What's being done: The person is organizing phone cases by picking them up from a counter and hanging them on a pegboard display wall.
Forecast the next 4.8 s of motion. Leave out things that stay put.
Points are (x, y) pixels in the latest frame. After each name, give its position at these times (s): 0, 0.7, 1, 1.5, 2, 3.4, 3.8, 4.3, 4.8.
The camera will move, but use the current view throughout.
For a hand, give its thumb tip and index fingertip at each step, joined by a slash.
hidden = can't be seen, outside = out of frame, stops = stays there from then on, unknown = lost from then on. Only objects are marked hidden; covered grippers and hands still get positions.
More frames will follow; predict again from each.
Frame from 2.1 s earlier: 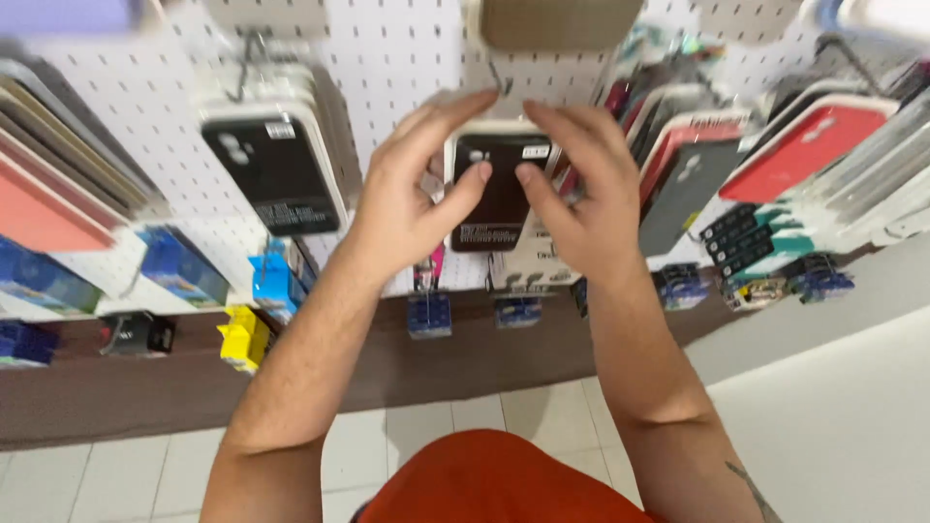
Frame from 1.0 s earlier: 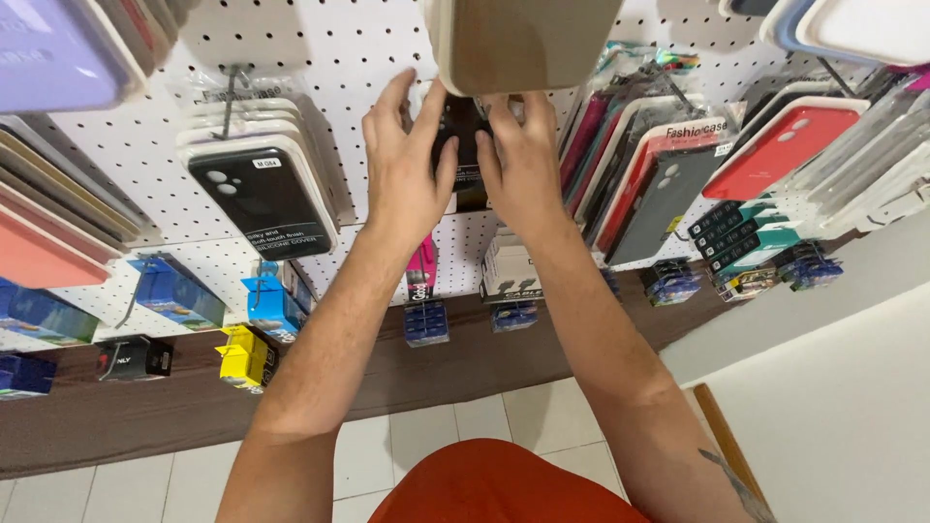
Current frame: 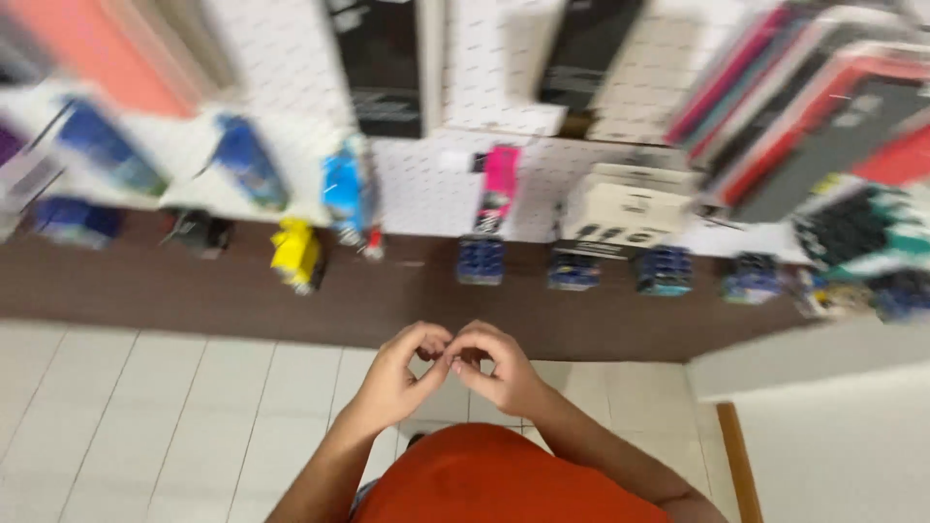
left hand: (447, 361)/(450, 343) outside outside outside outside outside outside outside outside
right hand: (452, 366)/(448, 355) outside outside outside outside outside outside outside outside

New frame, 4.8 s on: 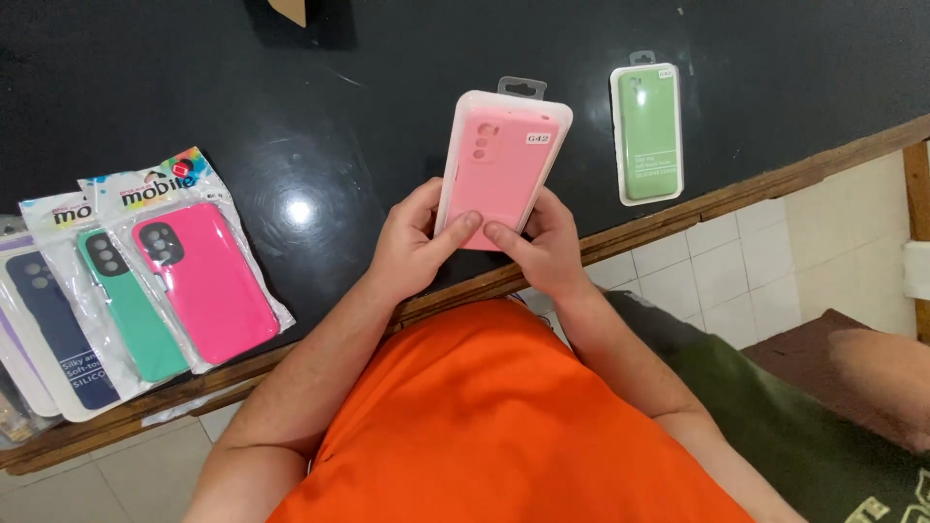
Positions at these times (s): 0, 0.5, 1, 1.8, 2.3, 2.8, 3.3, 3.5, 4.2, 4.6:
light pink phone case in white packaging: (498, 171) (501, 172) (498, 175) (495, 175) (498, 167) (476, 202) (429, 186) (430, 188) (436, 190) (442, 194)
left hand: (474, 215)/(478, 194) (458, 194)/(463, 173) (456, 195)/(459, 185) (454, 200)/(456, 190) (457, 190)/(460, 163) (495, 249)/(472, 155) (391, 193)/(455, 144) (389, 192)/(449, 143) (397, 182)/(456, 146) (408, 180)/(471, 156)
right hand: (485, 226)/(500, 188) (510, 209)/(507, 185) (505, 207)/(499, 191) (506, 203)/(502, 197) (546, 192)/(515, 200) (494, 284)/(489, 217) (525, 265)/(501, 205) (523, 270)/(500, 206) (510, 271)/(495, 217) (507, 269)/(493, 218)

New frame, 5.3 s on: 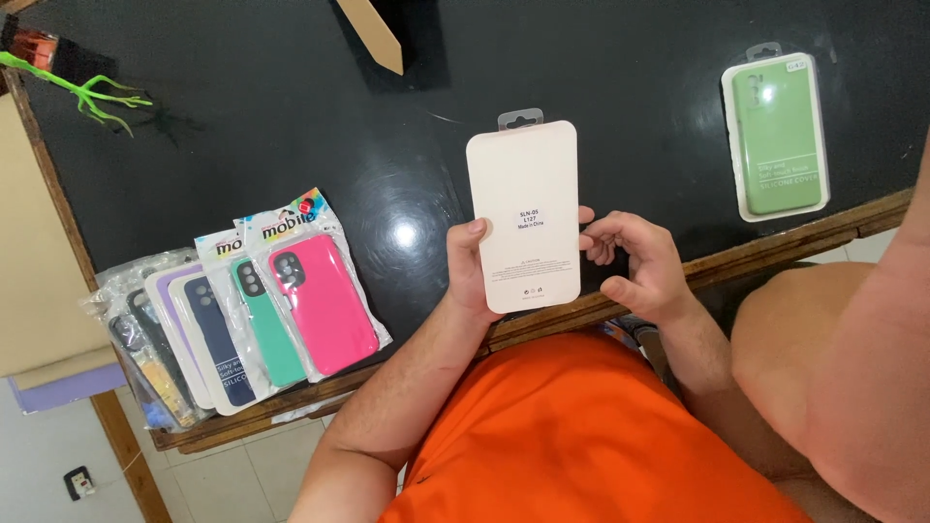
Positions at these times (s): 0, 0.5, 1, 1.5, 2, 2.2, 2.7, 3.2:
light pink phone case in white packaging: (526, 216) (527, 217) (524, 216) (530, 214) (562, 199) stops
left hand: (489, 208)/(557, 178) (486, 210)/(558, 179) (467, 199)/(554, 183) (475, 198)/(562, 182) (558, 229)/(532, 184) (549, 220)/(542, 183) stops
right hand: (598, 291)/(586, 240) (598, 288)/(586, 239) (601, 285)/(588, 237) (599, 286)/(587, 237) (577, 250)/(583, 230) (583, 238)/(583, 226) stops

